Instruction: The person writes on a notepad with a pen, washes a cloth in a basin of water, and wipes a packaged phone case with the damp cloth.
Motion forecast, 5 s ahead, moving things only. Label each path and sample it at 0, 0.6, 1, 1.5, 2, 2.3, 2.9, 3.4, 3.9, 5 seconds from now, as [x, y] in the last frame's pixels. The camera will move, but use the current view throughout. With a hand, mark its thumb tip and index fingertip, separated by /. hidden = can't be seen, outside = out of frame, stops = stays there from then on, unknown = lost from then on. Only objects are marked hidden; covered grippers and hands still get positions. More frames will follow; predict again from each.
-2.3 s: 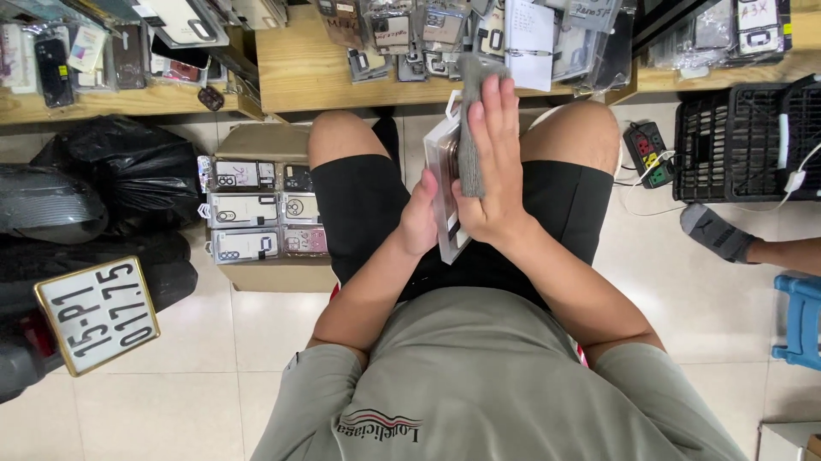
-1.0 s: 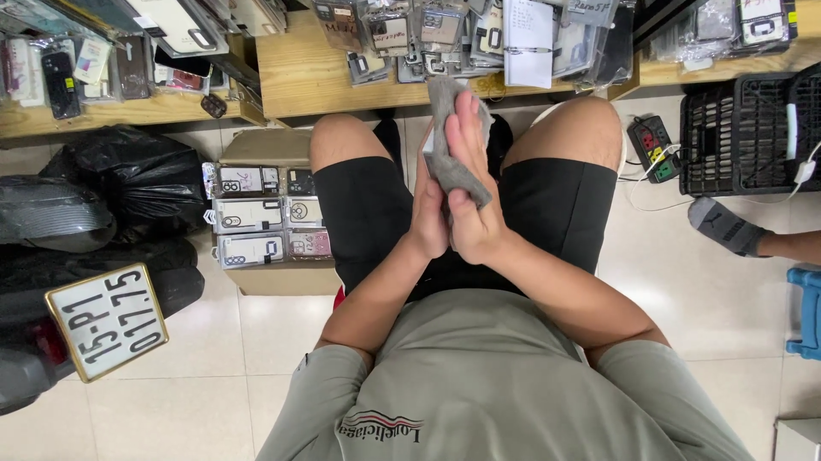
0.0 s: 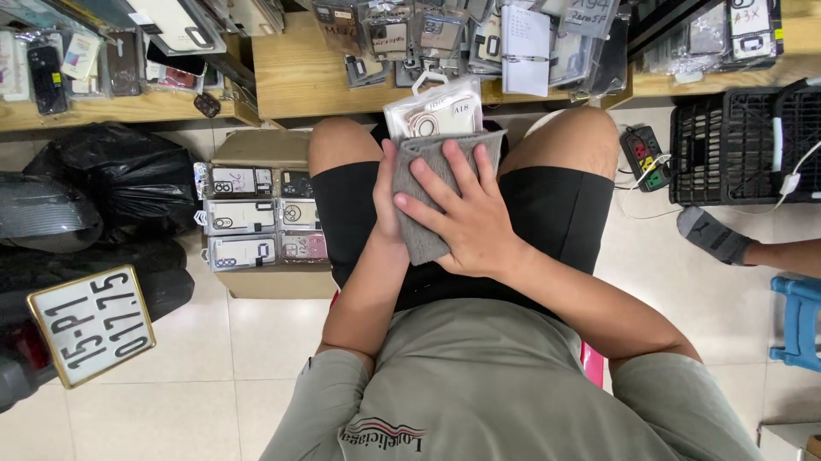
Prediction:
clear packaged phone case with white back: [440, 156] [391, 141] [430, 196] [445, 207] [422, 160] [435, 167] [468, 194] [469, 190] [431, 153] [441, 147]
gray cloth: [443, 192] [515, 204] [555, 140] [461, 192] [468, 278] [551, 193] [509, 155] [528, 169] [493, 233] [529, 166]
left hand: [388, 137]/[448, 108] [334, 109]/[396, 83] [411, 138]/[447, 129] [419, 136]/[456, 128] [397, 127]/[421, 147] [403, 118]/[425, 127] [445, 137]/[465, 139] [439, 138]/[459, 137] [391, 124]/[415, 119] [442, 160]/[415, 96]
right hand: [417, 243]/[394, 197] [561, 201]/[540, 175] [603, 172]/[578, 99] [467, 244]/[432, 192] [491, 306]/[441, 286] [610, 173]/[585, 160] [524, 230]/[501, 140] [545, 215]/[518, 149] [501, 251]/[467, 208] [567, 178]/[556, 165]

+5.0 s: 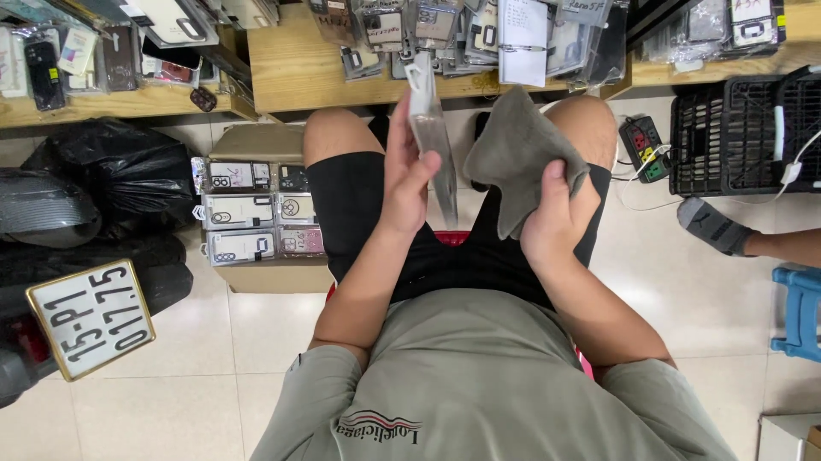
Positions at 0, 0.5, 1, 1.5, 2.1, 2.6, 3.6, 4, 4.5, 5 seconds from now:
clear packaged phone case with white back: [431, 138] [458, 155] [454, 149] [438, 156] [409, 144] [450, 157] [413, 152] [436, 149] [475, 184] [476, 189]
gray cloth: [521, 156] [489, 152] [487, 141] [452, 168] [461, 224] [480, 155] [452, 223] [521, 183] [490, 152] [492, 162]
left hand: [432, 151]/[405, 87] [482, 192]/[442, 100] [486, 188]/[428, 102] [426, 153]/[415, 99] [396, 115]/[377, 91] [469, 161]/[406, 103] [403, 126]/[381, 98] [471, 201]/[411, 97] [491, 218]/[463, 134] [495, 211]/[467, 130]
right hand: [558, 167]/[547, 155] [496, 151]/[487, 125] [465, 165]/[497, 119] [461, 182]/[444, 154] [479, 229]/[456, 214] [498, 151]/[474, 124] [464, 230]/[440, 220] [551, 171]/[548, 147] [533, 215]/[523, 137] [528, 209]/[514, 147]

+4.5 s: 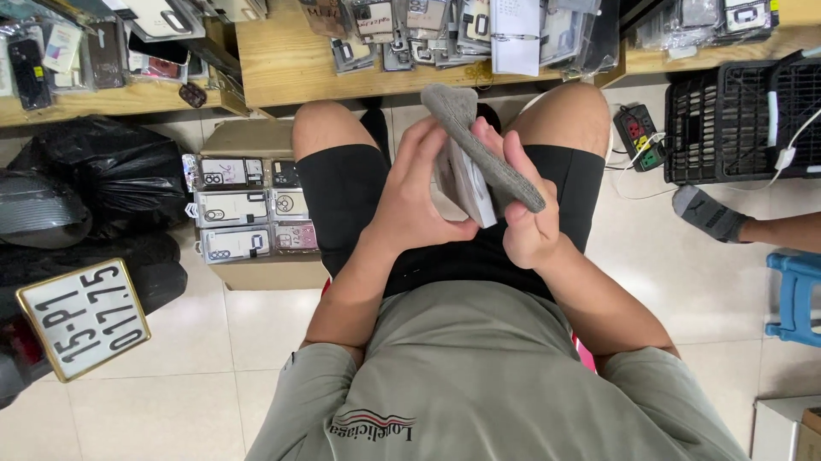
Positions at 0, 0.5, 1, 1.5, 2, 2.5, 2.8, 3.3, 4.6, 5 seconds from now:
clear packaged phone case with white back: [467, 177] [468, 182] [469, 178] [464, 179] [458, 172] [470, 186] [447, 172] [420, 145] [419, 171] [422, 176]
gray cloth: [480, 143] [483, 154] [526, 162] [487, 162] [496, 195] [495, 151] [477, 172] [486, 217] [521, 156] [499, 159]
left hand: [484, 210]/[453, 126] [487, 203]/[457, 121] [477, 209]/[461, 115] [482, 205]/[450, 119] [479, 203]/[443, 112] [480, 210]/[479, 136] [472, 199]/[444, 113] [451, 187]/[398, 94] [469, 191]/[449, 116] [472, 192]/[451, 119]
right hand: [525, 206]/[513, 128] [520, 200]/[504, 138] [562, 149]/[542, 121] [506, 210]/[477, 160] [513, 220]/[486, 175] [513, 190]/[491, 142] [492, 213]/[474, 167] [516, 230]/[479, 211] [524, 150]/[520, 149] [515, 186]/[495, 150]

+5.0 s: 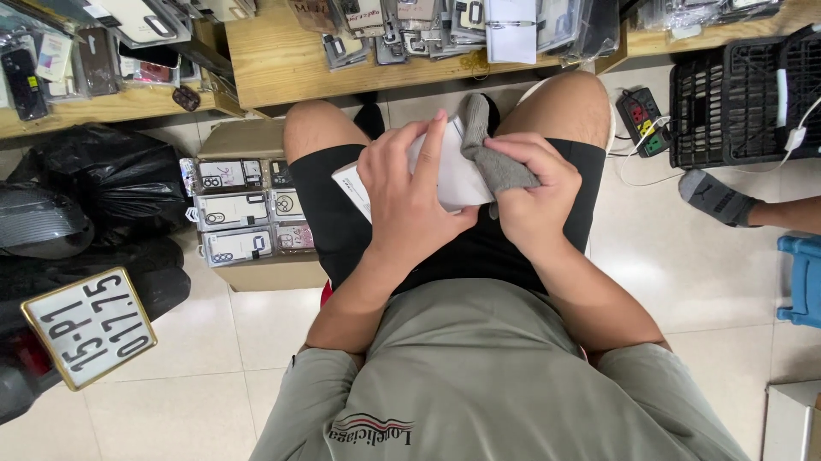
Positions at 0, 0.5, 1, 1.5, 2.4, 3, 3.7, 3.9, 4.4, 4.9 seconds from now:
clear packaged phone case with white back: [413, 174] [423, 158] [414, 159] [411, 163] [438, 225] [432, 188] [419, 192] [404, 183] [397, 187] [386, 181]
gray cloth: [493, 154] [529, 146] [479, 167] [476, 173] [481, 179] [536, 160] [517, 131] [519, 138] [466, 149] [472, 154]
left hand: [466, 189]/[440, 115] [459, 189]/[434, 104] [471, 168]/[395, 108] [463, 169]/[393, 121] [421, 285]/[473, 179] [485, 243]/[449, 138] [485, 232]/[452, 143] [482, 195]/[439, 128] [462, 186]/[445, 129] [460, 181]/[429, 122]
right hand: [509, 182]/[488, 145] [551, 143]/[533, 134] [477, 181]/[479, 157] [477, 190]/[472, 169] [488, 211]/[472, 172] [574, 154]/[540, 145] [551, 102]/[535, 107] [548, 154]/[539, 172] [461, 173]/[464, 140] [479, 186]/[469, 162]

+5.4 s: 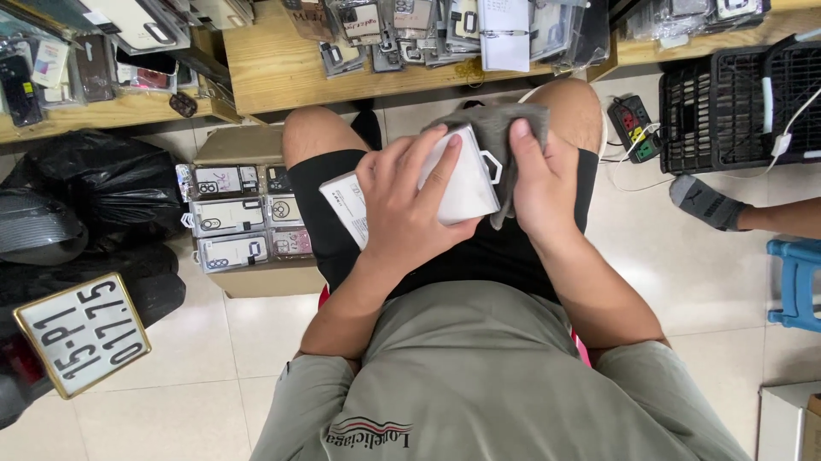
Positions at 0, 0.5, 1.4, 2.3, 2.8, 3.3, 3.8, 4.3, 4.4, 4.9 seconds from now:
clear packaged phone case with white back: [412, 187] [394, 183] [397, 160] [416, 187] [381, 142] [387, 168] [398, 183] [355, 142] [373, 145] [366, 132]
gray cloth: [508, 147] [463, 145] [483, 185] [415, 187] [412, 236] [512, 142] [445, 210] [466, 209] [471, 206] [430, 208]
left hand: [481, 199]/[456, 139] [470, 182]/[437, 129] [462, 179]/[398, 115] [372, 177]/[406, 100] [309, 116]/[381, 66] [321, 134]/[392, 92] [355, 119]/[379, 107] [286, 106]/[312, 107] [290, 112]/[321, 113] [335, 131]/[324, 84]
right hand: [516, 120]/[498, 140] [477, 171]/[470, 141] [492, 192]/[476, 178] [401, 255]/[379, 195] [419, 297]/[381, 252] [541, 165]/[521, 134] [459, 268]/[427, 209] [513, 214]/[489, 200] [489, 197]/[466, 200] [427, 232]/[414, 204]

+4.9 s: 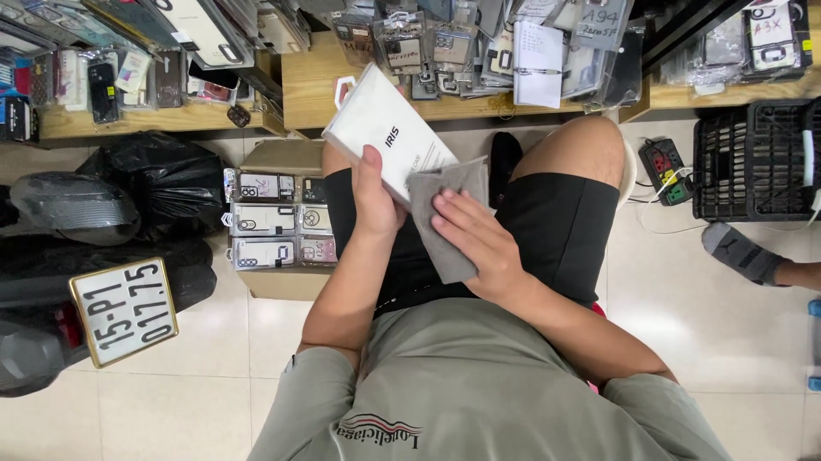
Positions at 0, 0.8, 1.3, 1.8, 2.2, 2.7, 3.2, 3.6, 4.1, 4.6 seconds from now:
clear packaged phone case with white back: [398, 146] [443, 204] [416, 117] [448, 92] [438, 105] [424, 63] [406, 67] [442, 80] [474, 102] [425, 63]
gray cloth: [449, 218] [448, 179] [444, 199] [485, 54] [434, 65] [432, 120] [496, 116] [458, 73] [486, 56] [448, 127]
left hand: [370, 143]/[366, 103] [411, 151]/[456, 122] [363, 89]/[426, 60] [410, 65]/[449, 47] [391, 57]/[425, 40] [378, 28]/[424, 12] [369, 62]/[387, 20] [442, 122]/[436, 46] [475, 155]/[466, 69] [423, 115]/[411, 34]
right hand: [444, 240]/[434, 212] [424, 225]/[402, 176] [456, 243]/[426, 194] [457, 103]/[472, 40] [422, 96]/[413, 49] [433, 148]/[404, 117] [514, 118]/[513, 108] [460, 120]/[457, 57] [494, 84]/[492, 32] [473, 126]/[449, 103]

